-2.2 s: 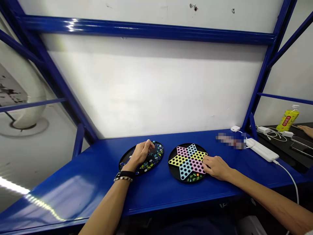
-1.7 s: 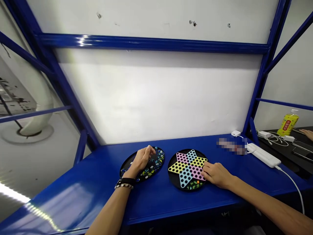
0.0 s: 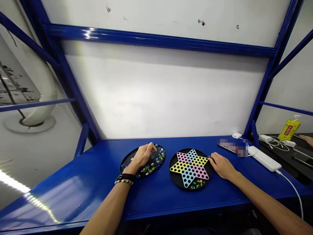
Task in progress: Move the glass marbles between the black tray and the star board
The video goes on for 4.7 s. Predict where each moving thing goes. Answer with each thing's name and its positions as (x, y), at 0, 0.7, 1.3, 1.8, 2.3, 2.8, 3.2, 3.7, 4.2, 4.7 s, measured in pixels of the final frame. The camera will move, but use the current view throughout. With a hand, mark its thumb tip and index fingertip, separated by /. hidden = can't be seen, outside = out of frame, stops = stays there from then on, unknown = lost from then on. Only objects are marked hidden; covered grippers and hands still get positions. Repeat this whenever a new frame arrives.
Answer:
star-shaped Chinese checkers board: (190, 168) (190, 168) (190, 168) (190, 168) (187, 170) (191, 160) stops
handful of green glass marbles: (198, 184) (198, 184) (198, 184) (198, 184) (198, 184) (197, 176) hidden hidden hidden hidden
left hand: (153, 143)/(155, 152) (207, 145)/(206, 141) (169, 142)/(170, 143) (147, 142)/(148, 143) (174, 158)/(176, 158) (196, 179)/(193, 176) (196, 177)/(193, 175) (199, 176)/(194, 180) (198, 177)/(191, 181) (198, 179)/(192, 182)
right hand: (210, 158)/(212, 163) (210, 158)/(212, 163) (191, 142)/(194, 152) (147, 153)/(149, 153) (184, 154)/(184, 151) (198, 149)/(197, 148) stops

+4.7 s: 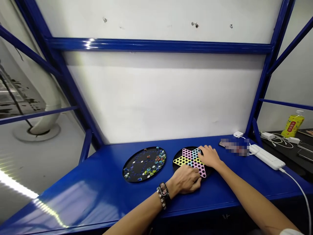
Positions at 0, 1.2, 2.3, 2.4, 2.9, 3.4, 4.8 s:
left hand: (200, 180)/(194, 183) (201, 180)/(194, 183) (202, 148)/(201, 149) (200, 147)/(200, 147) (200, 186)/(197, 182) (203, 181)/(205, 177) unknown
right hand: (200, 152)/(199, 150) (200, 153)/(199, 150) (197, 141)/(199, 148) (197, 141)/(199, 146) (199, 142)/(199, 146) (198, 143)/(199, 147) (195, 146)/(196, 150)

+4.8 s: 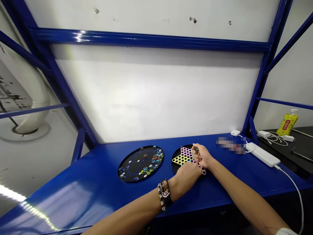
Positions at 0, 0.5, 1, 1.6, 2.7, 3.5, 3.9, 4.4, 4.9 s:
handful of green glass marbles: (197, 151) (197, 151) (196, 151) (195, 152) (200, 150) (197, 151) (187, 154) (168, 161) (147, 168)
right hand: (193, 144)/(194, 148) (192, 144)/(194, 148) (191, 144)/(192, 149) (192, 143)/(195, 150) (194, 141)/(197, 147) (192, 143)/(195, 150) (185, 143)/(185, 153) (138, 157)/(143, 159) (149, 151)/(151, 155)

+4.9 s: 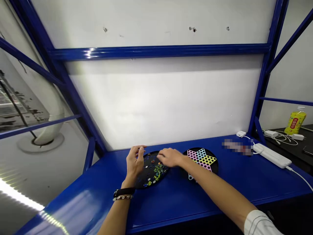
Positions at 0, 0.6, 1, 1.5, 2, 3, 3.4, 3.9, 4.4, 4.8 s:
light blue glass marble: hidden hidden hidden hidden (178, 168) (180, 177) stops
left hand: (143, 147)/(146, 147) (158, 157)/(157, 158) (160, 157)/(159, 160) (167, 165)/(168, 164) (178, 166)/(179, 164) (157, 154)/(159, 147) (161, 160)/(163, 155) (161, 152)/(163, 152) (156, 152)/(158, 148) (148, 153)/(150, 149)
right hand: (157, 156)/(159, 159) (205, 150)/(205, 149) stops

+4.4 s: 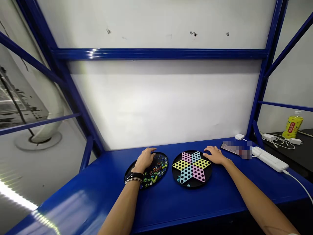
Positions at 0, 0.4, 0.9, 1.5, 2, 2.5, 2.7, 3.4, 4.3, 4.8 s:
left hand: (154, 154)/(157, 150) (146, 154)/(148, 150) (164, 157)/(164, 155) (163, 162)/(163, 161) (154, 178)/(155, 179) (176, 168)/(177, 169) (166, 163)/(170, 164) (159, 167)/(164, 164) (163, 164)/(165, 163) (173, 172)/(175, 172)

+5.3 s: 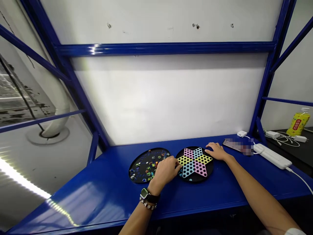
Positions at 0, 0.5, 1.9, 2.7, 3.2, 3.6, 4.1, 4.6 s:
left hand: (181, 165)/(178, 168) (157, 159)/(155, 163) (153, 173)/(152, 174) (161, 158)/(163, 157) (151, 165)/(152, 166) (146, 165)/(148, 164) (131, 171)/(134, 170) (131, 169)/(133, 168)

